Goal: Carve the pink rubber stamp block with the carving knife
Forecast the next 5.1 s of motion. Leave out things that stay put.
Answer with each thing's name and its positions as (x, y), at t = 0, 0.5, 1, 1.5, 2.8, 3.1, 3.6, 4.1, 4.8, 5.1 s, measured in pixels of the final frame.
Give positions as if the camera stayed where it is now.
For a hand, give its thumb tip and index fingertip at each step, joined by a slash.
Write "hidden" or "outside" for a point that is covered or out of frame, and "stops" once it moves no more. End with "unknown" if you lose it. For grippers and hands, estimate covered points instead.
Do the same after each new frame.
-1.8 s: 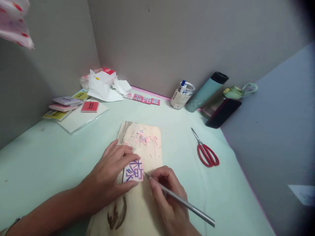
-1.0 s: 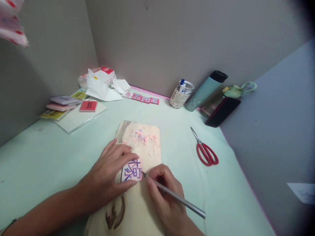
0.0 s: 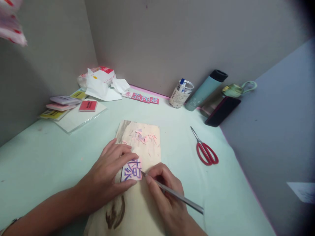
pink rubber stamp block with purple character: (131, 170) (132, 170) (132, 170) (132, 170) (132, 170) (133, 172) (136, 183) (138, 188) (137, 190) (136, 181)
silver carving knife: (172, 192) (172, 192) (171, 203) (167, 212) (182, 203) (171, 204) (168, 209) (169, 207) (162, 206) (173, 207)
left hand: (132, 173)/(138, 159) (132, 174)/(138, 159) (133, 175)/(138, 159) (132, 174)/(138, 159) (131, 174)/(138, 159) (133, 176)/(139, 159) (136, 183)/(144, 172) (138, 184)/(145, 177) (134, 186)/(146, 179) (135, 187)/(143, 168)
right hand: (150, 176)/(150, 185) (150, 177)/(150, 186) (149, 182)/(149, 191) (150, 187)/(147, 195) (161, 174)/(156, 180) (152, 175)/(149, 174) (146, 186)/(147, 188) (145, 187)/(147, 189) (146, 189)/(148, 191) (147, 185)/(148, 190)

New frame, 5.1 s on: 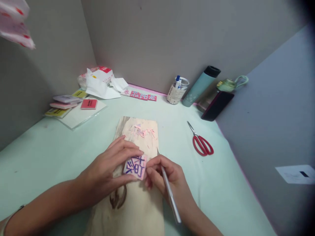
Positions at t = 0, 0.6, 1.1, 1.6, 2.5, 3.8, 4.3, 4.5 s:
pink rubber stamp block with purple character: (135, 167) (140, 169) (138, 168) (142, 169) stops
silver carving knife: (168, 186) (160, 177) (179, 180) (175, 177) (165, 185) stops
left hand: (135, 172)/(142, 156) (133, 186)/(141, 155) (134, 186)/(140, 149) (135, 175)/(141, 152) (134, 173)/(133, 163) stops
right hand: (145, 168)/(146, 174) (151, 165)/(149, 168) (155, 167)/(148, 171) (151, 166)/(146, 169) (144, 169)/(141, 176) (143, 169)/(141, 178) stops

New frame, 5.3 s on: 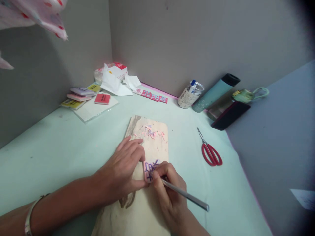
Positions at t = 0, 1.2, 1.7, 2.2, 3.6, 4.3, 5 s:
pink rubber stamp block with purple character: (151, 170) (146, 166) (146, 166) (146, 166) (140, 165) (140, 161) (139, 161)
silver carving knife: (180, 191) (177, 209) (172, 211) (172, 210) (169, 207) (186, 189) (179, 182)
left hand: (144, 174)/(144, 166) (139, 169)/(135, 168) (139, 169)/(136, 167) (139, 170)/(135, 168) (141, 181)/(148, 157) (142, 174)/(146, 152) (141, 173)/(146, 153)
right hand: (154, 173)/(155, 183) (155, 179)/(158, 191) (154, 182)/(155, 193) (155, 182)/(157, 193) (151, 183)/(150, 193) outside/(165, 163) (170, 167)/(165, 168)

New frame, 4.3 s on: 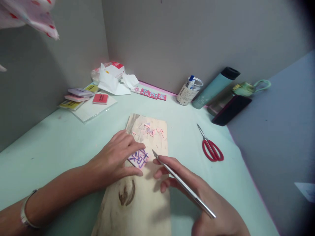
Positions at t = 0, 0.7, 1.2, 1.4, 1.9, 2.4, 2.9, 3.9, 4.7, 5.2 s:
pink rubber stamp block with purple character: (139, 159) (139, 159) (137, 158) (137, 158) (137, 159) (137, 158) (137, 159) (142, 160) (146, 165) (144, 162)
silver carving knife: (183, 184) (178, 178) (164, 181) (162, 179) (154, 173) (153, 170) (154, 171) (170, 179) (166, 170) (172, 170)
left hand: (142, 171)/(145, 150) (140, 170)/(145, 150) (140, 167)/(143, 150) (140, 167)/(143, 150) (141, 168)/(143, 150) (141, 168)/(143, 151) (142, 168)/(143, 150) (147, 168)/(146, 150) (149, 165)/(147, 162) (148, 167)/(145, 151)
right hand: outside/(162, 159) (169, 164)/(163, 165) (159, 176)/(152, 177) (159, 177)/(152, 178) (158, 176)/(151, 178) (160, 173)/(151, 174) (159, 172)/(151, 174) (165, 165)/(161, 166) (154, 167)/(159, 176) (156, 170)/(162, 176)

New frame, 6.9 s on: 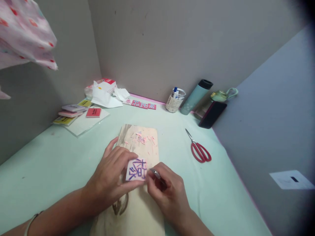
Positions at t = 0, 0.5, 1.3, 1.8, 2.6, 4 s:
pink rubber stamp block with purple character: (136, 170) (134, 165) (124, 151) (130, 171) stops
silver carving knife: (159, 178) (162, 177) (155, 193) (156, 173) (150, 177) (155, 183)
left hand: (141, 176)/(137, 161) (139, 173)/(134, 155) (129, 159)/(123, 143) (133, 181)/(133, 164) stops
right hand: (149, 176)/(149, 184) (149, 175)/(148, 181) (145, 194)/(144, 207) (155, 171)/(148, 176) (151, 175)/(145, 179) (151, 182)/(142, 183)

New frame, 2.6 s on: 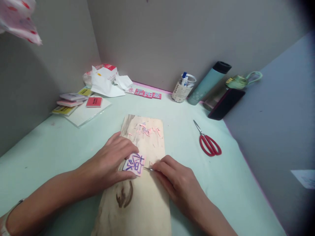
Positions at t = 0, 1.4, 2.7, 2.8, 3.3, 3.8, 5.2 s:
silver carving knife: (156, 171) (161, 177) (162, 178) (162, 177) (162, 177) (163, 177) (165, 166)
left hand: (134, 171)/(137, 157) (136, 172)/(137, 157) (134, 172)/(136, 156) (134, 172)/(136, 156) (134, 171)/(137, 156) (133, 171)/(136, 156) (138, 175)/(130, 156)
right hand: (157, 169)/(150, 172) (157, 177)/(147, 177) (159, 174)/(153, 184) (158, 174)/(154, 185) (159, 174)/(151, 179) (159, 177)/(151, 179) (165, 166)/(163, 173)

